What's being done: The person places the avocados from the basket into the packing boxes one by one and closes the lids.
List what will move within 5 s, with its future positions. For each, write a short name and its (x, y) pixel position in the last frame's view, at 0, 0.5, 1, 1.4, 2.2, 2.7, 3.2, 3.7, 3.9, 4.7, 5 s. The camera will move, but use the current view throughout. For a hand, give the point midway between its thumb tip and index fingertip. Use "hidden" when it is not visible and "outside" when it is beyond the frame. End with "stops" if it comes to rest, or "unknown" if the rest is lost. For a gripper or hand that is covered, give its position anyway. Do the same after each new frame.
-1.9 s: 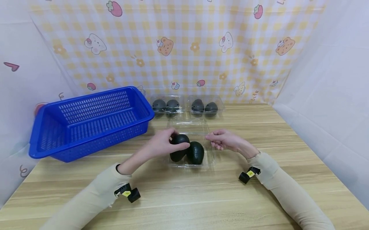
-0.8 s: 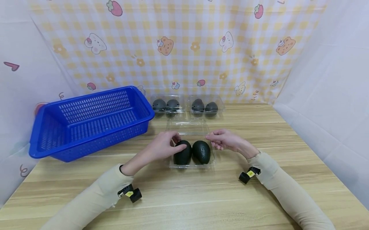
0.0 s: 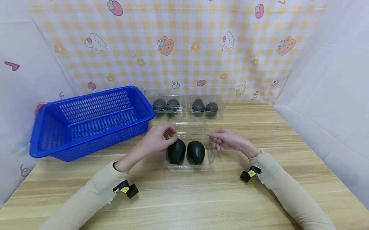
left hand: (174, 137) (165, 131) (166, 134) (166, 134) (165, 137) (164, 136) (164, 134) (164, 132) (164, 131) (163, 130) (162, 128)
right hand: (208, 138) (208, 135) (207, 134) (208, 135) (208, 138) (209, 137) (209, 133) stops

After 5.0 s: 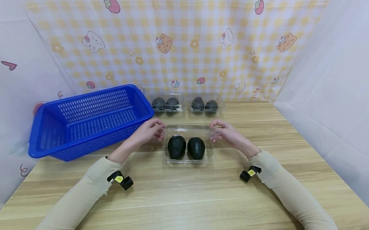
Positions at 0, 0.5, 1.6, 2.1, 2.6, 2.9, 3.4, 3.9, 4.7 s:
dark green avocado: (176, 147) (176, 147) (176, 144) (176, 141) (176, 140) (176, 139) (176, 133) stops
dark green avocado: (196, 148) (196, 148) (195, 145) (194, 142) (194, 142) (194, 139) (193, 134) stops
clear plastic clamshell box: (188, 146) (188, 146) (187, 143) (187, 140) (187, 140) (186, 137) (185, 132) stops
left hand: (161, 127) (163, 131) (161, 135) (161, 133) (161, 142) (161, 140) (161, 136) (162, 141) (163, 144)
right hand: (210, 129) (210, 130) (208, 134) (208, 132) (209, 139) (209, 138) (208, 134) (208, 140) (207, 141)

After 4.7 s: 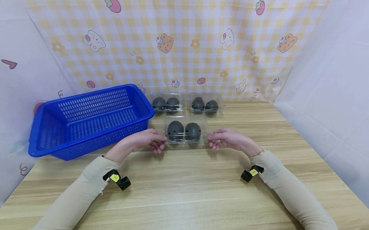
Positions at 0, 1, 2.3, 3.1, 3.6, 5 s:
dark green avocado: (176, 132) (176, 131) (186, 130) (197, 127) (201, 126) (202, 125)
dark green avocado: (193, 132) (193, 132) (203, 131) (213, 128) (217, 127) (218, 126)
clear plastic clamshell box: (186, 131) (186, 131) (196, 130) (207, 127) (211, 126) hidden
left hand: (163, 144) (163, 144) (175, 142) (188, 139) (193, 137) unknown
right hand: (207, 141) (206, 141) (218, 141) (228, 139) (232, 137) unknown

